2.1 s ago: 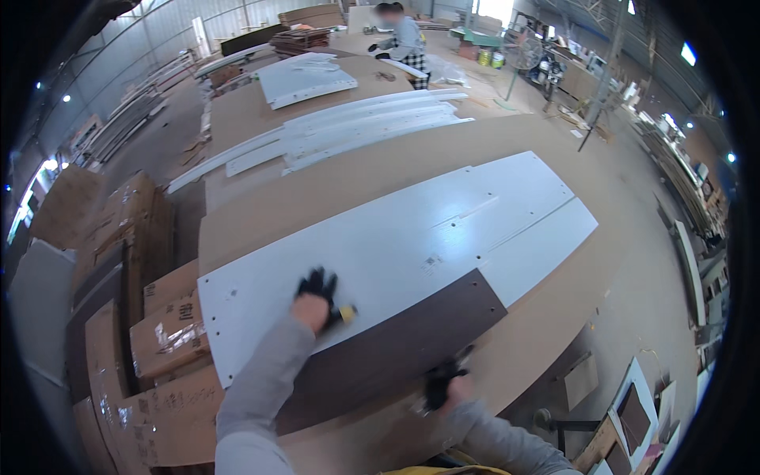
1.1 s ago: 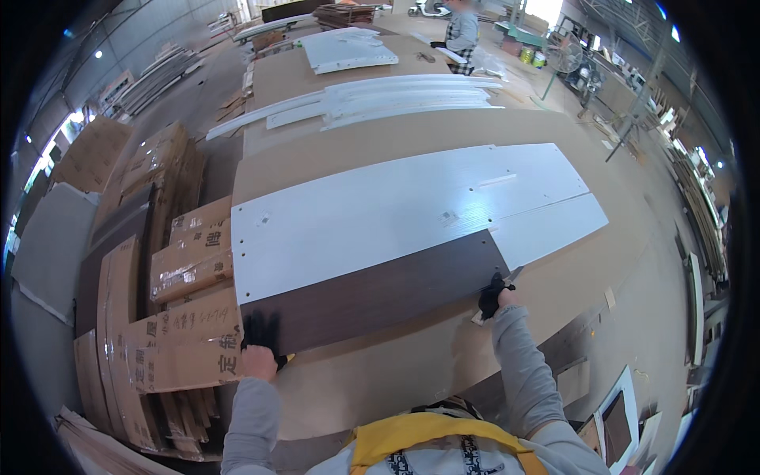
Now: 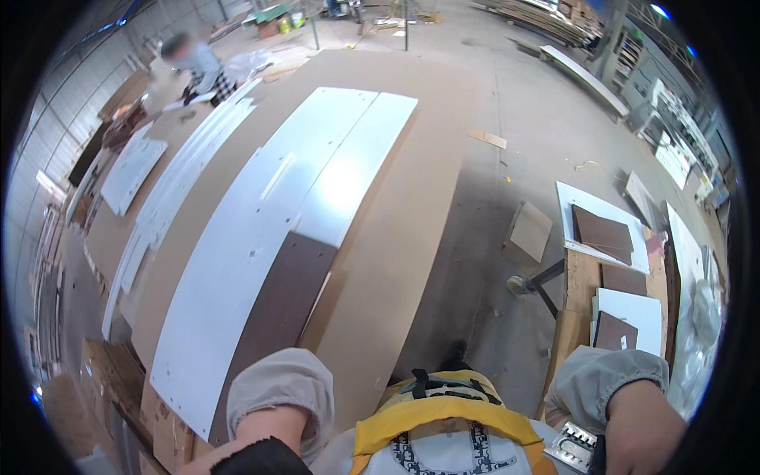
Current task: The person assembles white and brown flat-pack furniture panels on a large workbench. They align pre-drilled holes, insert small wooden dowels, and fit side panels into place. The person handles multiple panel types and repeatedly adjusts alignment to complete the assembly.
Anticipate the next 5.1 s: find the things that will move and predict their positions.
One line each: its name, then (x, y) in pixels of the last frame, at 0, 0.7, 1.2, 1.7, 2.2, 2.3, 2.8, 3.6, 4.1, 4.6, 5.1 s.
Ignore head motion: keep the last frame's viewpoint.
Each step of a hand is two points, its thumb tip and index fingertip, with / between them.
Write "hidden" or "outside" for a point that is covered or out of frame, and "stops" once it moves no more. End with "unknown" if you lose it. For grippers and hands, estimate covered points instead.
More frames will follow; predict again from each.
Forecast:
metal blade tool: (602, 372) (660, 288) (613, 291) (582, 369) (583, 391) (585, 391) (543, 339) (400, 196) (362, 214) (407, 148) (366, 117)
short brown panel with label: (615, 335) (615, 335) (615, 335) (615, 335) (619, 347) (618, 345) (630, 279) (352, 165) (333, 171) (353, 128) (333, 154)
small white panel: hidden hidden (627, 317) (627, 317) (630, 321) (629, 318) (617, 250) (192, 285) (211, 313) (333, 140) (338, 94)

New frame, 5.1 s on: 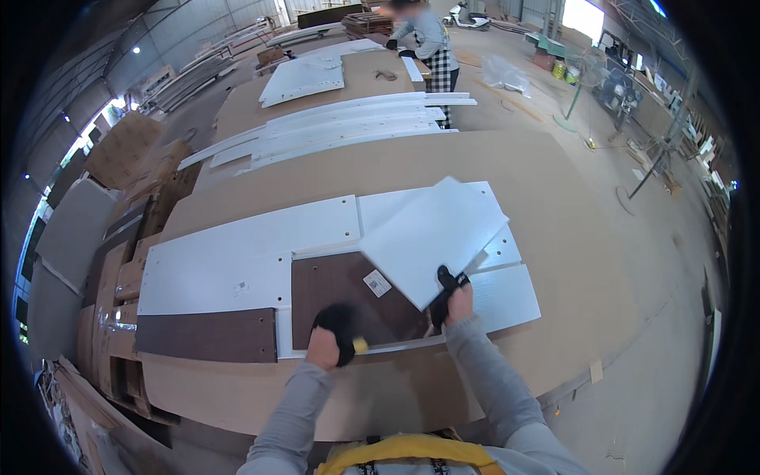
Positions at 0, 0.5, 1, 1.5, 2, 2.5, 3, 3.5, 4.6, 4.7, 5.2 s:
metal blade tool: (461, 278) (398, 247) (474, 236) (473, 220) (452, 215) (460, 262) outside outside outside outside outside
short brown panel with label: (354, 299) (347, 301) (366, 299) (359, 302) (364, 299) (362, 300) (371, 302) stops
small white panel: (435, 240) (416, 213) (419, 214) (404, 211) (404, 212) (415, 204) stops
left hand: (357, 337)/(352, 309) (352, 350)/(356, 320) (336, 353)/(335, 350) (331, 361)/(328, 360) (356, 352)/(353, 326) (336, 360)/(333, 362) (390, 408)/(409, 395) outside outside outside outside
right hand: (442, 271)/(443, 267) (392, 231)/(393, 241) (461, 250)/(464, 247) (467, 226)/(469, 222) (463, 220)/(463, 219) (469, 280)/(470, 273) outside/(403, 474) outside outside outside outside

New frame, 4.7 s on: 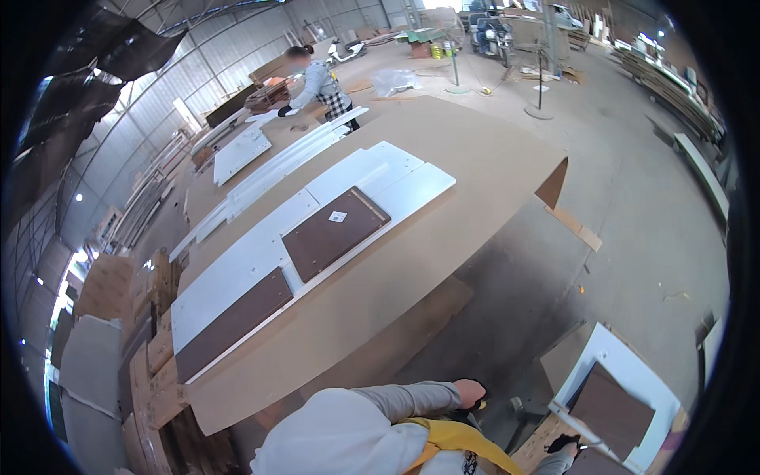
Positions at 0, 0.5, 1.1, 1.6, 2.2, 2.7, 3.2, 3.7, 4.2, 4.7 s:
metal blade tool: (581, 448) (583, 428) (568, 442) (563, 457) (559, 335) (395, 231) (355, 232) (412, 211) (407, 210) (405, 201)
short brown panel with label: (335, 232) (335, 232) (335, 232) (335, 232) (335, 232) (335, 232) (335, 232) (335, 232) (351, 255) (347, 248)
plain brown wood-grain panel: (613, 410) (613, 410) (608, 407) (585, 413) (523, 253) (241, 277) (239, 308) (232, 298) stops
plain brown wood-grain panel: hidden hidden (630, 420) (617, 425) (572, 246) (363, 219) (349, 213) stops
left hand: (475, 401)/(475, 398) (532, 355)/(529, 355) (572, 381)/(583, 370) (550, 402)/(550, 400) (475, 283)/(471, 282) (239, 308)/(243, 311) (231, 335)/(225, 339) (309, 288)/(293, 286) (324, 280)/(305, 280) (298, 280)/(298, 282)
right hand: (581, 429)/(579, 429) (571, 425)/(566, 433) (560, 437)/(558, 434) (552, 450)/(554, 450) (536, 343)/(542, 332) (377, 235)/(381, 238) (345, 243)/(348, 247) (405, 219)/(401, 218) (403, 225)/(402, 225) (397, 210)/(400, 215)

